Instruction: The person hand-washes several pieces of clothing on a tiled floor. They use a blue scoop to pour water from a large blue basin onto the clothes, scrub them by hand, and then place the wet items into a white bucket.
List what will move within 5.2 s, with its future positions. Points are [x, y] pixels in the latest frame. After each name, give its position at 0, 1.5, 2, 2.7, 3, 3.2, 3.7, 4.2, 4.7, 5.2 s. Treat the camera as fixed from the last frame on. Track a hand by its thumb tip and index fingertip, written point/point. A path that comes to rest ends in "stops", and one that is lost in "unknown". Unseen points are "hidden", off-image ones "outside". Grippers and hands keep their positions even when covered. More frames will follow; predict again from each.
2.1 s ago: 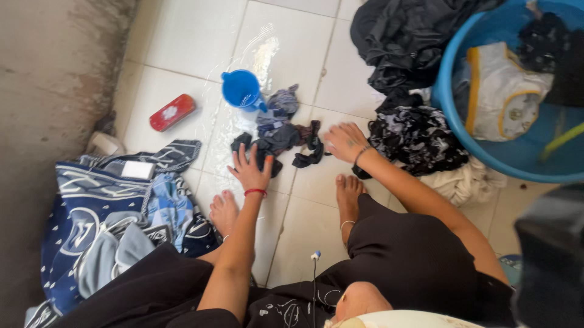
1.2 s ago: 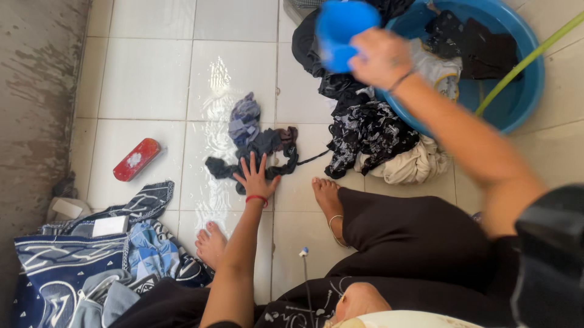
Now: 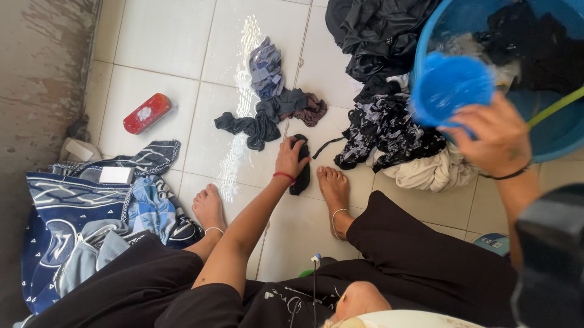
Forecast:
blue plastic scoop: [452, 89] [293, 157] [296, 150] [307, 159] [296, 160] [297, 149] [484, 41] [450, 51] [477, 55] [450, 68]
bunch of dark socks: [274, 132] [269, 130] [261, 137] [278, 108] [282, 106] [281, 99] [296, 123] [286, 84] [288, 131] [301, 118]
left hand: [308, 160]/[303, 143] [288, 142]/[284, 140] [262, 127]/[250, 124] [296, 133]/[286, 128] [299, 130]/[292, 122] [296, 117]/[292, 119] [299, 100]/[289, 90] [282, 82]/[275, 75] [284, 105]/[274, 120] [310, 101]/[303, 96]
right hand: [443, 128]/[455, 125] [296, 174]/[308, 158] [305, 171]/[317, 156] [295, 159]/[313, 145] [295, 137]/[305, 139] [302, 117]/[301, 129] [452, 71]/[477, 65] [430, 80]/[434, 70] [452, 89]/[474, 84] [428, 104]/[451, 101]

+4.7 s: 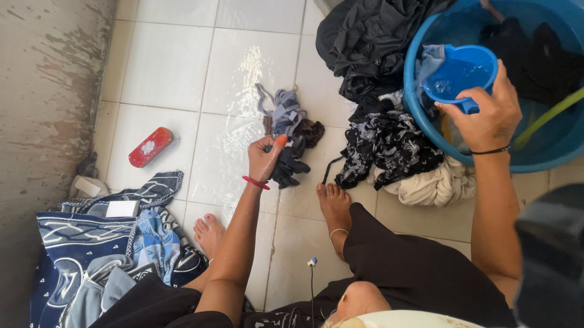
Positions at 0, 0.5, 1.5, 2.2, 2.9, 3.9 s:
blue plastic scoop: [461, 77] [436, 92] [353, 89] [523, 111] [465, 121] [420, 128]
bunch of dark socks: [288, 162] [299, 149] [302, 148] [335, 119] [503, 61] [503, 61]
bunch of grey-blue and brown underwear: [287, 116] [287, 116] [287, 116] [287, 116] [284, 118] [293, 130]
left hand: [283, 137]/[275, 152] [308, 131]/[301, 127] [307, 153]/[292, 141] [342, 133]/[332, 113] [312, 141]/[307, 128] [300, 152]/[286, 144]
right hand: [443, 109]/[463, 104] [420, 127]/[441, 123] [358, 118]/[369, 114] [494, 137]/[518, 139] [470, 145]/[472, 138] [408, 160]/[428, 153]

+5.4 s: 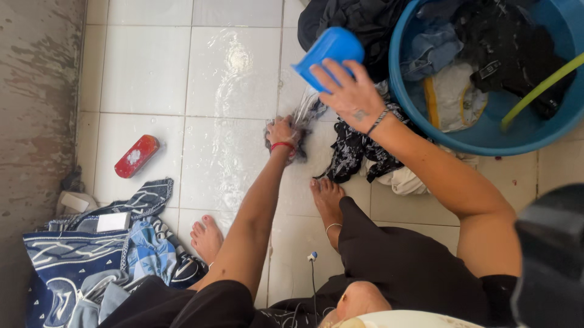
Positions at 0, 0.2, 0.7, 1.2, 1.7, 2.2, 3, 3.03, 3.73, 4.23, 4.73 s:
blue plastic scoop: [329, 57] [403, 27] [435, 63] [390, 73] [309, 72] [316, 88] [288, 83] [289, 80] [213, 90] [190, 98] [190, 98]
white bucket with blue label: [556, 274] [556, 274] [556, 274] [556, 274] [556, 274] [556, 274] outside outside [300, 101] [297, 106] [296, 100]
bunch of grey-blue and brown underwear: [290, 132] [301, 117] [306, 130] [303, 140] [305, 145] [286, 146] [467, 66] stops
left hand: [302, 132]/[291, 116] [306, 122]/[288, 122] [324, 136]/[318, 101] [318, 155]/[311, 117] [309, 154]/[304, 131] [296, 153]/[283, 135] [346, 106]/[334, 68] [330, 111]/[318, 74] [223, 110]/[218, 92] [268, 100]/[265, 86] [265, 85]/[266, 70]
right hand: [334, 96]/[335, 94] [397, 69]/[407, 66] [425, 92]/[426, 88] [392, 105]/[397, 108] [318, 97]/[323, 90] [454, 183]/[492, 169] [553, 264]/[552, 257] [546, 257]/[538, 247] [319, 140]/[305, 139] [486, 84]/[499, 89] [366, 78]/[358, 76]

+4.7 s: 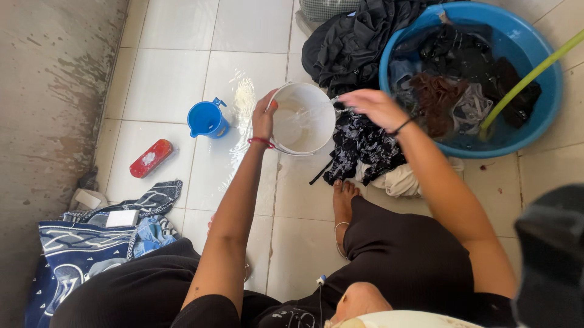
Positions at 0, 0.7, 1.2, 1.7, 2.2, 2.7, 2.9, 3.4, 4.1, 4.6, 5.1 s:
white bucket with blue label: [299, 118] [302, 121] [307, 124] [285, 133] [273, 132] [267, 124] [237, 57] [273, 131] [262, 76] stops
bunch of dark socks: [456, 55] [456, 55] [456, 55] [456, 55] [456, 55] [456, 55] [456, 55] [456, 55] [456, 55] [456, 55] [475, 42]
bunch of grey-blue and brown underwear: [452, 105] [452, 105] [452, 105] [452, 105] [452, 105] [452, 105] [452, 105] [452, 105] [452, 105] [430, 72] [450, 91]
left hand: [273, 105]/[275, 93] [286, 98]/[292, 88] [297, 97]/[299, 92] [256, 127]/[256, 110] [217, 126]/[239, 117] [202, 123]/[237, 117] [165, 72]/[194, 63] [215, 113]/[230, 111] [298, 86]/[279, 63] [418, 109]/[420, 61] [425, 105]/[415, 97]
right hand: [358, 100]/[352, 100] [359, 89]/[343, 88] [442, 129]/[447, 133] [298, 171]/[291, 158] [291, 161]/[282, 161] [234, 77]/[229, 74] outside [271, 126]/[263, 119] [426, 109]/[427, 92] [412, 108]/[414, 94] [472, 7]/outside

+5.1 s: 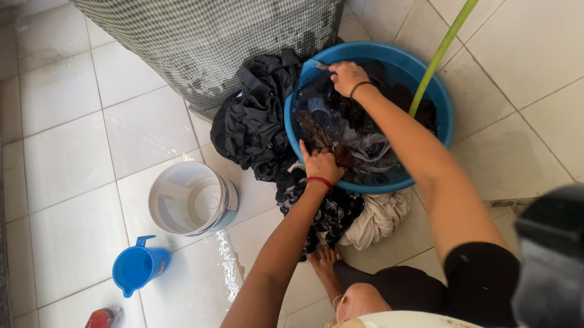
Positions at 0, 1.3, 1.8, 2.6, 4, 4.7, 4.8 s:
bunch of dark socks: [351, 102] [345, 111] [340, 155] [335, 143] [200, 153] [200, 210] [200, 210]
bunch of grey-blue and brown underwear: [354, 150] [360, 161] [357, 173] [354, 171] hidden hidden hidden
white underwear with yellow trim: hidden hidden hidden hidden [343, 136] [338, 146] [344, 151]
left hand: [341, 169]/[330, 164] [326, 155]/[326, 146] [328, 151]/[324, 130] [329, 153]/[315, 112] [197, 168]/[184, 143] [232, 192]/[217, 178] [241, 194]/[236, 179]
right hand: [333, 79]/[329, 70] [357, 130]/[357, 112] [347, 158]/[345, 143] [337, 147]/[332, 127] [351, 154]/[353, 122] [354, 159]/[350, 148] [359, 152]/[355, 140]

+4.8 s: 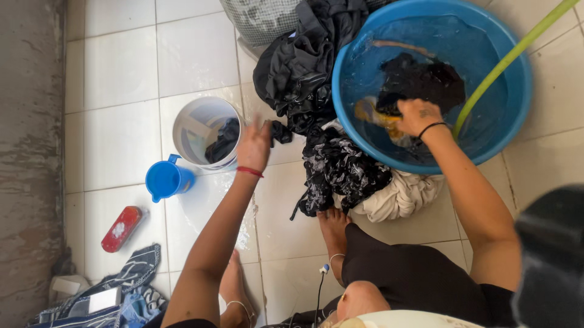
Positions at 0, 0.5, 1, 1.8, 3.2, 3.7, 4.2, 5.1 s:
white underwear with yellow trim: [383, 118] [445, 78] [377, 72] [195, 135] [229, 132] stops
black garment with white specks: [401, 75] [401, 75] [401, 75] [401, 75] [397, 81] [288, 72] [231, 132] [231, 132]
left hand: [265, 138]/[263, 121] [294, 141]/[288, 134] [380, 105]/[372, 86] [197, 153]/[181, 141] [251, 160]/[226, 150] [236, 186]/[218, 181] [237, 166]/[242, 166] [293, 157]/[293, 144]
right hand: [400, 123]/[400, 108] [485, 48]/[482, 25] [407, 62]/[416, 34] [202, 143]/[203, 117] [409, 63]/[404, 48] [289, 66]/[288, 51] [303, 139]/[290, 119] [332, 168]/[327, 166]

